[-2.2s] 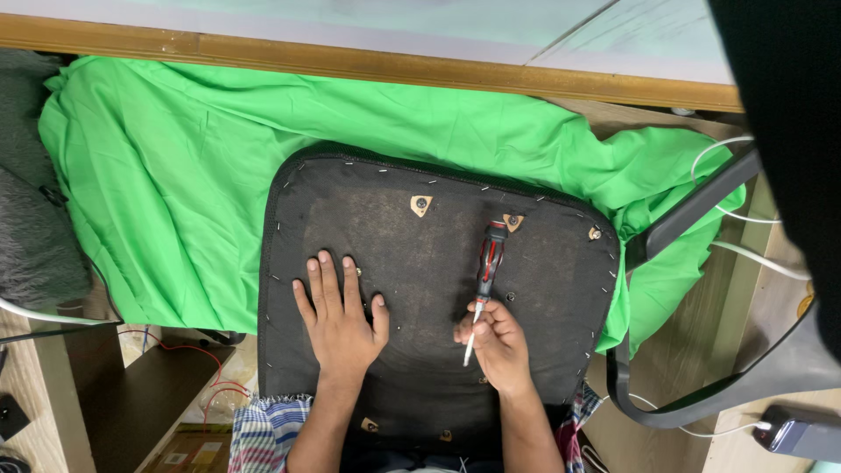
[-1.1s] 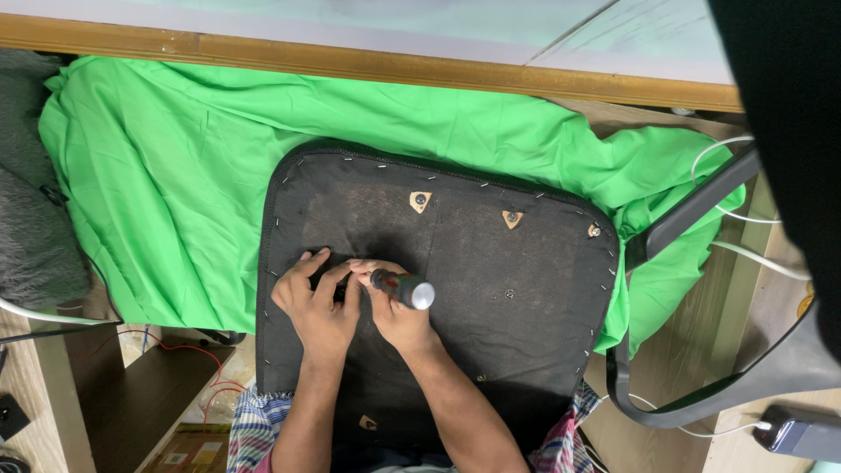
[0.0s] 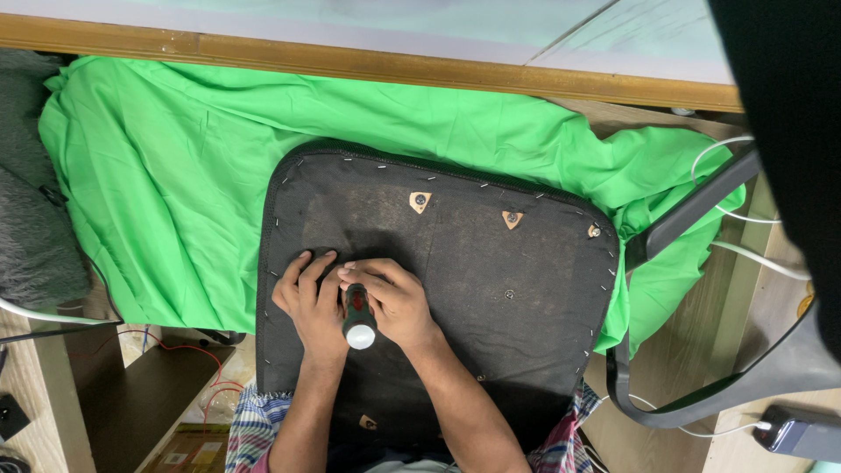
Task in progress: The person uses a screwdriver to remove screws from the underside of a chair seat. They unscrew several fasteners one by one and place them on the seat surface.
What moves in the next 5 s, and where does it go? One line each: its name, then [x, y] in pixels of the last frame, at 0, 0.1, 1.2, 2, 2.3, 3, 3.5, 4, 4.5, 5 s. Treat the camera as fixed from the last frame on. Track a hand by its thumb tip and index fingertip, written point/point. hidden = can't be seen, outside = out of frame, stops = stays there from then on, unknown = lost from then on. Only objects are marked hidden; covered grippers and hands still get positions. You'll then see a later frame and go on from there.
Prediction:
red and black screwdriver: [357, 311] [361, 306] [334, 301] [358, 303] [351, 307] [343, 311] [353, 316] [346, 308] [357, 320] [356, 314]

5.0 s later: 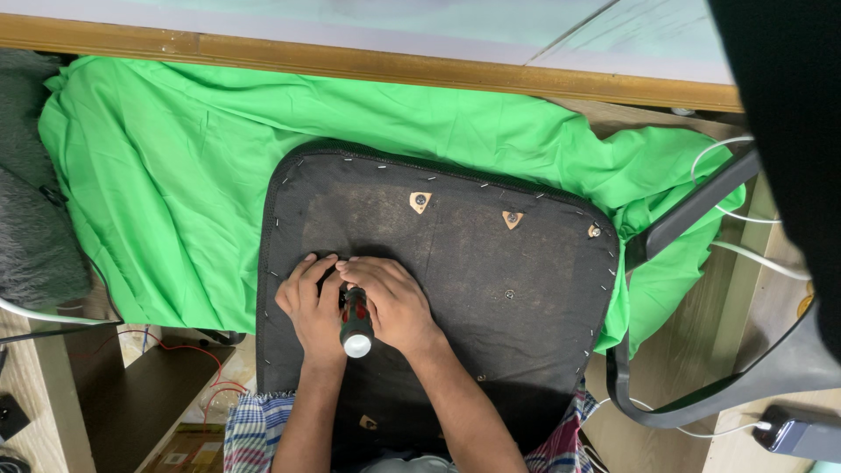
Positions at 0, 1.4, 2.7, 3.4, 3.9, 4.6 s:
red and black screwdriver: [356, 314] [455, 295] [457, 288] [459, 288] [497, 323] [565, 300]
black screw: hidden [356, 269] hidden [357, 268] [359, 277] [370, 281]
left hand: [352, 280]/[346, 268] [359, 269]/[346, 265] [359, 271]/[347, 273] [358, 273]/[345, 270] [367, 279]/[356, 280] [482, 282]/[473, 244]
right hand: [361, 284]/[347, 274] [404, 304]/[397, 299] [407, 310]/[402, 306] [410, 312]/[405, 307] [442, 301]/[436, 295] [513, 271]/[507, 266]

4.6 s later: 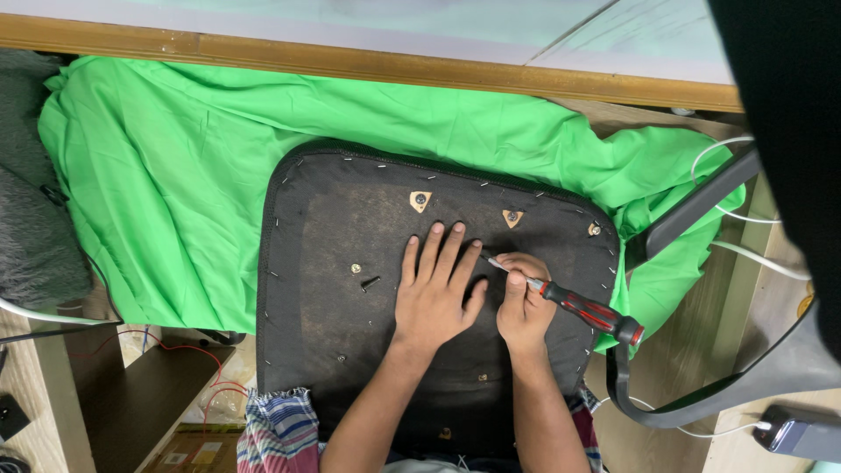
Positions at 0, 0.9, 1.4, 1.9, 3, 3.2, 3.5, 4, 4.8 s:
red and black screwdriver: [565, 298] [468, 202] [373, 225] stops
black screw: [371, 281] hidden hidden hidden hidden hidden hidden [482, 321] [510, 295]
left hand: [482, 282]/[473, 243] [422, 258]/[402, 237] [395, 290]/[374, 271] [405, 305]/[400, 294] [447, 340]/[442, 318] [442, 334]/[441, 316] [439, 336]/[442, 319] [431, 332]/[440, 314] [430, 325]/[428, 308]
right hand: [513, 270]/[507, 265] [478, 240]/[480, 246] [464, 303]/[465, 300] [460, 318]/[460, 316] [424, 332]/[430, 309] [428, 328]/[430, 313] [434, 328]/[438, 319] [483, 326]/[487, 322] [508, 301]/[518, 291]

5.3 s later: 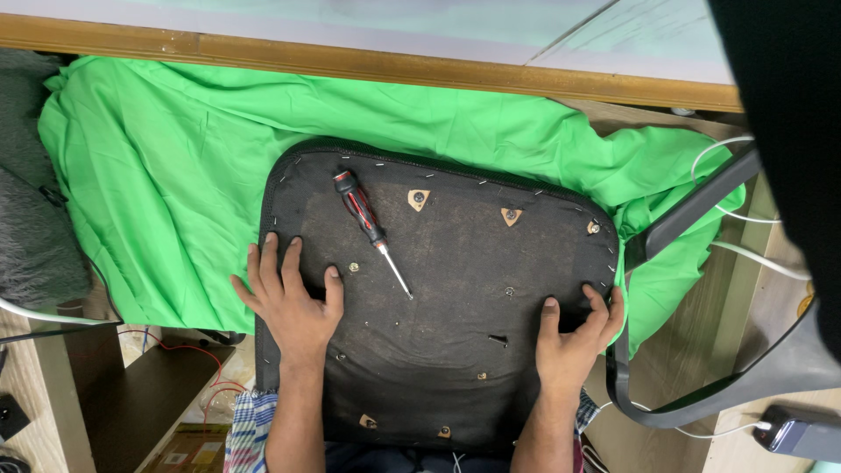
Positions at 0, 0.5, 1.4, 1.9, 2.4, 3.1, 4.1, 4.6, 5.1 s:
red and black screwdriver: [371, 227] [371, 227] [371, 227] [371, 227] [371, 227] [404, 189] [422, 232] [424, 233] [459, 250]
black chair seat: [428, 294] [421, 290] [393, 265] stops
black screw: [498, 339] [498, 339] [498, 339] [498, 339] [433, 299] [485, 317] [478, 326] [473, 328] [471, 328]
left hand: [330, 269]/[295, 243] [313, 258]/[266, 235] [392, 275]/[364, 243] [402, 314]/[381, 284] [406, 309]/[387, 283] [403, 258]/[387, 258] [422, 298]/[410, 296] [424, 299]/[413, 298] [441, 315]/[432, 310]
right hand: [551, 303]/[587, 287] [553, 294]/[602, 280] [465, 315]/[470, 297] [458, 325]/[464, 304] [430, 306]/[431, 290] [483, 321]/[493, 314] [482, 327]/[494, 328] [474, 334]/[483, 334] [468, 332]/[479, 331]

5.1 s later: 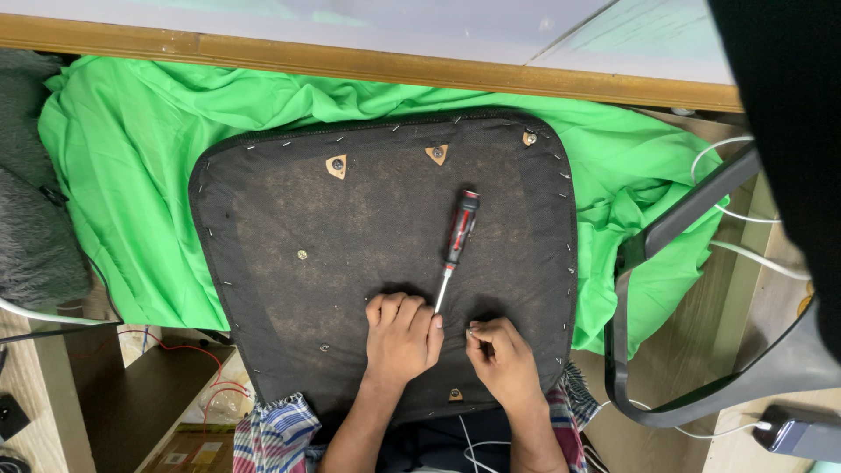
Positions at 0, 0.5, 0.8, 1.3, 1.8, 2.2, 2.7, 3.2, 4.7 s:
red and black screwdriver: [455, 251] [528, 291] [541, 285] [568, 317] [568, 342] [564, 348] [560, 360] [560, 365] [541, 398]
left hand: [440, 316]/[431, 311] [476, 336]/[477, 326] [487, 334]/[481, 321] [479, 338]/[479, 320] [476, 334]/[471, 325] [474, 338]/[473, 333] stops
right hand: [467, 333]/[478, 332] [477, 342]/[482, 323] [503, 314]/[498, 306] [513, 326]/[515, 315] [510, 334]/[516, 320] [508, 335]/[511, 322] [506, 341]/[509, 328] [503, 346]/[509, 333] [490, 363]/[492, 353]

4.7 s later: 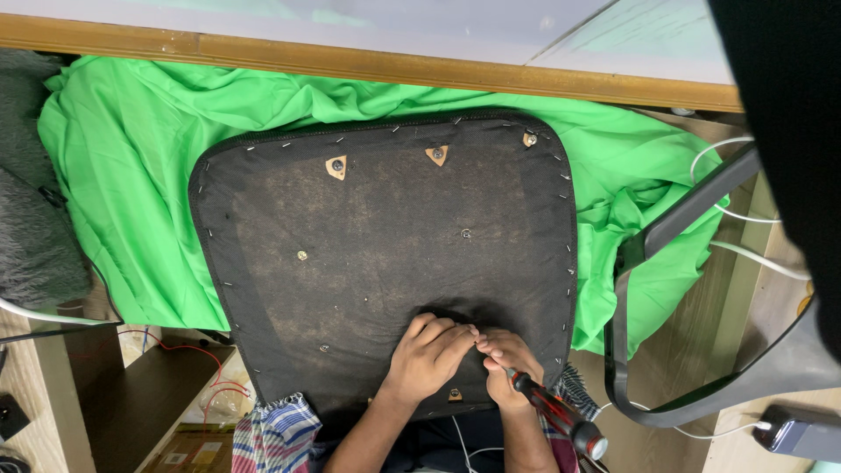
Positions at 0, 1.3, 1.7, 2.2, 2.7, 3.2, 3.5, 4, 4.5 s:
red and black screwdriver: [540, 398] [525, 405] [522, 409] [532, 390] [552, 384] [547, 379] [539, 392] [536, 392] [544, 401]
right hand: [489, 362]/[492, 352] [478, 358]/[485, 350] [470, 360]/[482, 358] [494, 349]/[494, 346] [504, 349]/[506, 338] [500, 346]/[501, 338] [495, 348]/[495, 340] [495, 347]/[494, 341] [498, 358]/[501, 348]

